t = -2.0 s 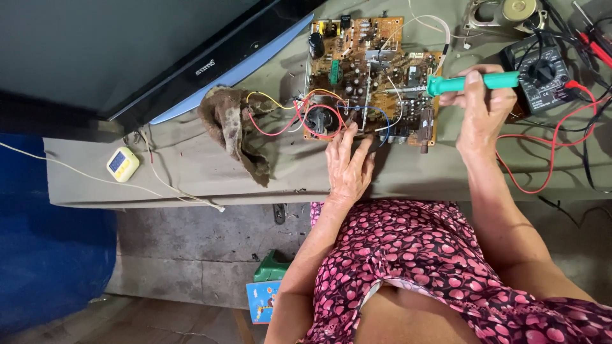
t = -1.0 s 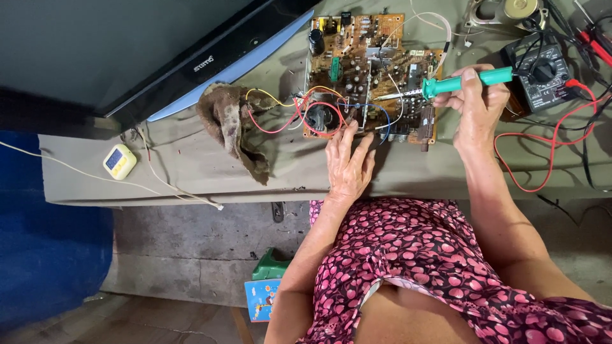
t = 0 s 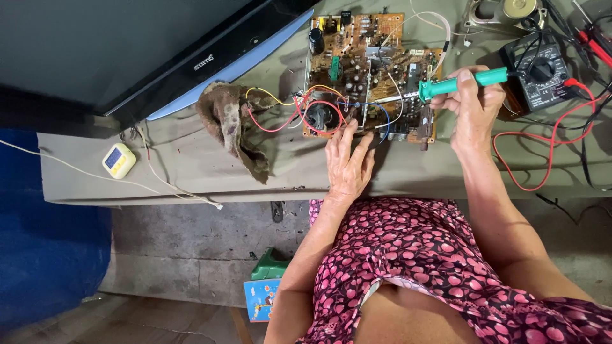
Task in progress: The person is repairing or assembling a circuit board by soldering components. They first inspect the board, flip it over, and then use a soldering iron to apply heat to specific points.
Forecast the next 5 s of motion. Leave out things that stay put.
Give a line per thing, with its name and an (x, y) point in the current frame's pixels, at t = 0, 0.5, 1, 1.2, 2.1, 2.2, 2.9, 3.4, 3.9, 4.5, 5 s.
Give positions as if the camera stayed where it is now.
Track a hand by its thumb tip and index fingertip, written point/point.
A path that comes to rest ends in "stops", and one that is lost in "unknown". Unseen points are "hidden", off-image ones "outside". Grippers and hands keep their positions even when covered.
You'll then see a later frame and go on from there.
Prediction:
green-handled soldering iron: (449, 85) (449, 85) (449, 85) (457, 82) (475, 72) (472, 71) (468, 71) (465, 70) (463, 70) (458, 70) (454, 68)
right hand: (463, 71)/(453, 79) (461, 70)/(452, 79) (461, 70)/(453, 78) (471, 67)/(462, 73) (491, 62)/(480, 64) (486, 64)/(477, 65) (481, 60)/(473, 64) (478, 63)/(470, 63) (474, 62)/(470, 65) (465, 63)/(464, 64) (463, 60)/(460, 63)

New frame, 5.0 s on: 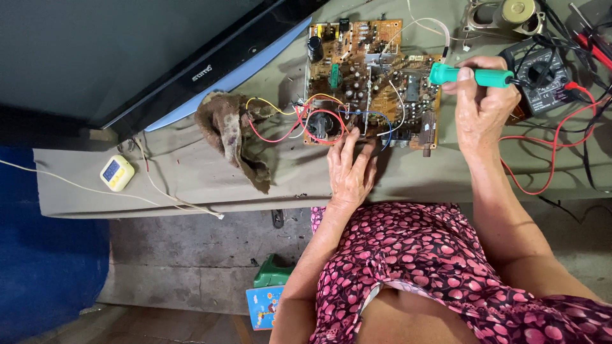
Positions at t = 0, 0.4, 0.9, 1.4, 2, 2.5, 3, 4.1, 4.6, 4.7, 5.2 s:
green-handled soldering iron: (458, 75) (458, 74) (479, 72) (475, 74) (489, 73) (465, 105) (430, 115) (356, 53) (301, 48) (287, 47) (301, 71)
left hand: (372, 155)/(371, 142) (372, 155)/(372, 143) (373, 154)/(373, 140) (372, 153)/(372, 142) (373, 159)/(373, 142) (392, 138)/(392, 122) (410, 112)/(431, 89) (352, 58)/(347, 46) (318, 53)/(304, 51) (305, 49)/(298, 52) (312, 65)/(305, 60)
right hand: (468, 67)/(464, 70) (468, 66)/(465, 67) (493, 64)/(483, 67) (488, 64)/(482, 67) (503, 64)/(494, 64) (475, 109)/(468, 94) (421, 123)/(428, 97) outside/(600, 8) outside/(556, 1) (529, 10)/(527, 19) (478, 78)/(463, 67)

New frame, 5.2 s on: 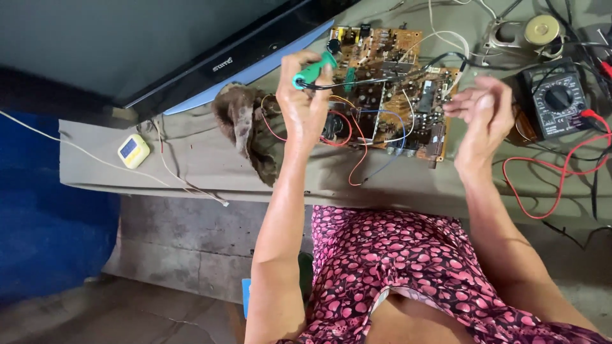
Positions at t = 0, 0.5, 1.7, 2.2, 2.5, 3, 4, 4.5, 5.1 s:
green-handled soldering iron: (314, 72) (315, 82) (308, 85) (309, 79) (310, 79) (315, 64) (326, 49) stops
left hand: (324, 66)/(318, 61) (325, 81)/(321, 71) (319, 82)/(312, 73) (321, 79)/(314, 70) (320, 79)/(315, 69) (326, 62)/(320, 52) (337, 50)/(334, 40) (337, 55)/(333, 42) (338, 57)/(334, 41)
right hand: (487, 95)/(474, 82) (424, 130)/(423, 109) (414, 127)/(414, 109) (412, 126)/(412, 109) (413, 126)/(412, 108) (410, 125)/(410, 114) (416, 122)/(414, 114) stops

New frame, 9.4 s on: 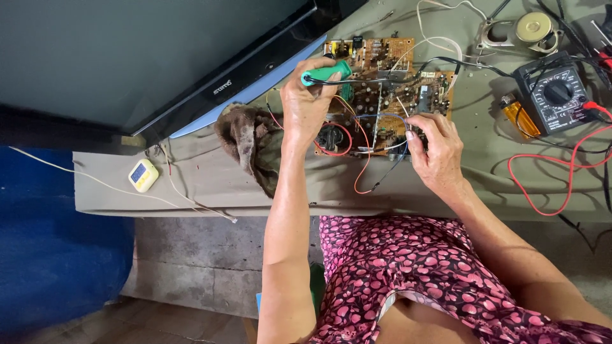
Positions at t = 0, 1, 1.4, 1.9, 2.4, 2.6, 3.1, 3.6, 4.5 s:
green-handled soldering iron: (328, 73) (333, 67) (334, 69) (345, 84) (355, 89) (358, 94) (363, 103) (368, 105) (347, 99)
left hand: (337, 75)/(335, 66) (343, 68)/(341, 59) (345, 73)/(344, 60) (353, 95)/(357, 74) (363, 97)/(367, 77) (363, 104)/(372, 87) (366, 119)/(379, 96) (356, 132)/(379, 103) (362, 107)/(357, 90)

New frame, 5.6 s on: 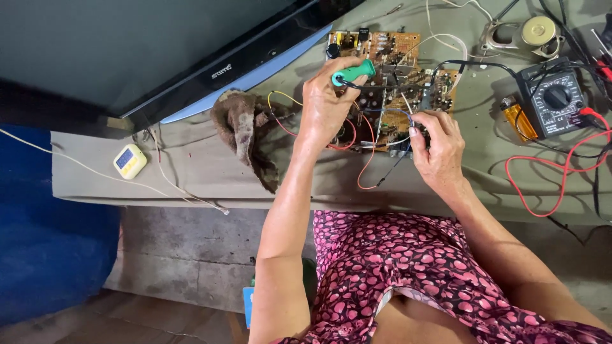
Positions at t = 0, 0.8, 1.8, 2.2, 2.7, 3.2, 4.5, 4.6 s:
green-handled soldering iron: (355, 73) (351, 72) (351, 73) (348, 73) (347, 77) (348, 76) (349, 88) (349, 88)
left hand: (364, 80)/(363, 63) (351, 83)/(355, 64) (351, 83)/(357, 68) (349, 82)/(353, 70) (351, 82)/(354, 71) (350, 83)/(355, 70) (358, 95)/(354, 83) (359, 93)/(354, 83)

